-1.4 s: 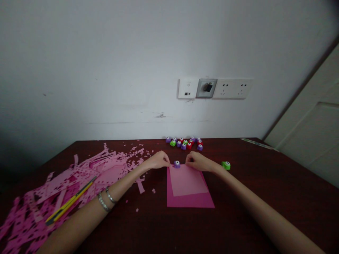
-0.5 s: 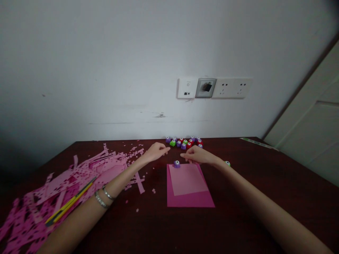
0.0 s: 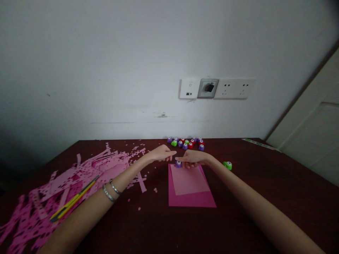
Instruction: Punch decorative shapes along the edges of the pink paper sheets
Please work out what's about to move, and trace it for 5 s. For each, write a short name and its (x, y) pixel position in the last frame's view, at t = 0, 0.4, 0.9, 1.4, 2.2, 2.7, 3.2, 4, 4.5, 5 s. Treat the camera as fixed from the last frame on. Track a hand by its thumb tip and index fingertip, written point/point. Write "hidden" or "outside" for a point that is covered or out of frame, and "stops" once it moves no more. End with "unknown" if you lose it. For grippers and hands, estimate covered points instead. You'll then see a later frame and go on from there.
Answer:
purple craft punch: (179, 164) (178, 165) (179, 165) (179, 165) (178, 165) (188, 159) (229, 175) (237, 181) stops
left hand: (178, 152)/(171, 161) (184, 160)/(174, 167) (185, 161)/(173, 166) (180, 164)/(175, 165) (189, 205)/(187, 185) (187, 207)/(186, 186) (187, 212)/(187, 188) (178, 168)/(177, 165) (186, 148)/(186, 150) (187, 149)/(188, 154)
right hand: (175, 159)/(186, 169) (174, 163)/(184, 168) (173, 164)/(184, 167) (176, 162)/(188, 169) (181, 167)/(178, 163) (189, 161)/(188, 157) (232, 179)/(227, 175) (235, 174)/(238, 176) (195, 148)/(195, 149) (192, 148)/(193, 151)

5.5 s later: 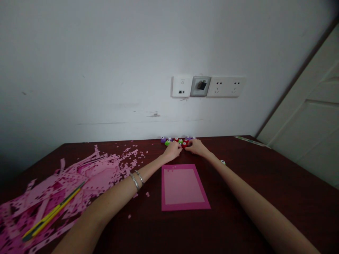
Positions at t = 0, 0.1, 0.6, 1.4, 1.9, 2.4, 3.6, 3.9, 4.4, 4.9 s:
red craft punch: (184, 145) (185, 145) (184, 151) (177, 165) stops
left hand: (181, 149)/(182, 155) (182, 149)/(182, 154) (182, 151)/(183, 148) (176, 169)/(176, 165) (170, 171)/(167, 167) (167, 175)/(165, 171) (167, 170)/(165, 170) (167, 169)/(166, 170) (168, 167)/(165, 168) (167, 166)/(165, 168)
right hand: (186, 148)/(187, 149) (187, 148)/(188, 148) (186, 155)/(185, 152) (181, 168)/(178, 165) (186, 169)/(187, 168) (188, 172)/(189, 171) (188, 168)/(189, 170) (189, 167)/(189, 169) (188, 164)/(188, 167) (187, 164)/(187, 166)

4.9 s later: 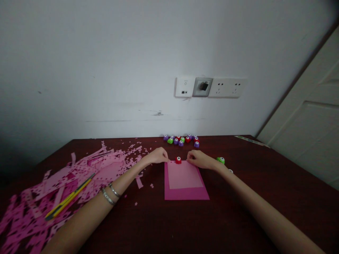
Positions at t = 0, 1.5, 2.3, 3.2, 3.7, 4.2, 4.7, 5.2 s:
left hand: (170, 162)/(167, 163) (183, 159)/(175, 163) (183, 158)/(173, 162) (183, 162)/(174, 163) (181, 162)/(174, 164) (180, 162)/(175, 163) (177, 162)/(175, 163) (180, 162)/(174, 162)
right hand: (188, 160)/(189, 162) (176, 161)/(184, 166) (178, 160)/(184, 164) (176, 155)/(185, 164) stops

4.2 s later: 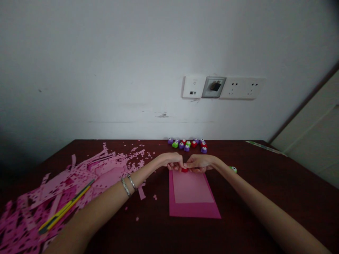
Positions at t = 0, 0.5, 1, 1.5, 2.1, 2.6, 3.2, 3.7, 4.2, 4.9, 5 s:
red craft punch: (185, 169) (186, 170) (185, 171) (185, 169) (185, 169) (190, 165) (213, 165) (219, 170) stops
light pink paper sheet: (192, 186) (192, 186) (192, 186) (192, 186) (192, 188) (192, 188) (192, 190) (193, 195) stops
left hand: (186, 170)/(180, 171) (183, 170)/(181, 171) (186, 170)/(180, 170) (187, 163)/(181, 166) (199, 208)/(191, 183) (199, 209)/(191, 184) (201, 222)/(192, 187) (194, 215)/(191, 193) (191, 180)/(191, 167) (181, 156)/(185, 156) (180, 156)/(185, 157)
right hand: (183, 166)/(191, 171) (182, 166)/(192, 172) (184, 165)/(196, 171) (191, 170)/(191, 167) (188, 171)/(185, 167) (191, 167)/(190, 163) (214, 168)/(213, 165) (218, 172)/(220, 170) (213, 155)/(211, 154) (193, 144)/(197, 144) (193, 145)/(196, 143)

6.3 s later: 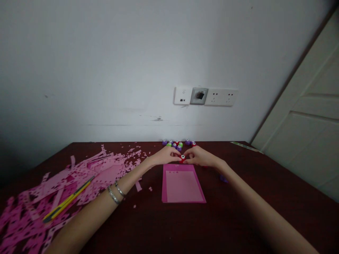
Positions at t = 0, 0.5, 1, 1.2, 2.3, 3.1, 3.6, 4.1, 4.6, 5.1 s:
red craft punch: (182, 159) (180, 165) stops
left hand: (182, 160)/(183, 159) (180, 167)/(180, 168) (180, 169)/(179, 169) (177, 168)/(176, 163) (170, 174)/(167, 173) (168, 171)/(166, 171) (168, 171)/(165, 171) (167, 171)/(165, 172) (168, 169)/(166, 170) (168, 168)/(166, 169)
right hand: (184, 162)/(183, 161) (182, 167)/(180, 165) (183, 169)/(180, 166) (186, 168)/(186, 163) (191, 174)/(191, 173) (189, 171)/(189, 172) (189, 170)/(189, 172) (189, 169)/(189, 172) (189, 168)/(188, 170) (189, 166)/(188, 169)

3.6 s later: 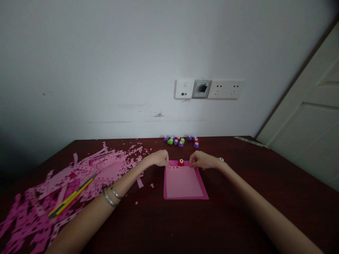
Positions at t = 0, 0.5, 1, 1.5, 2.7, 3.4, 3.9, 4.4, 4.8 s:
left hand: (170, 168)/(167, 168) (169, 168)/(166, 168) (169, 166)/(167, 167) (169, 164)/(167, 165) (176, 151)/(170, 157) (187, 160)/(177, 164) stops
right hand: (191, 166)/(191, 168) (190, 166)/(191, 168) (190, 165)/(190, 166) (191, 162)/(190, 165) (183, 156)/(194, 165) (178, 162)/(187, 167) (178, 162)/(187, 169) (175, 160)/(187, 168) (178, 162)/(188, 168)

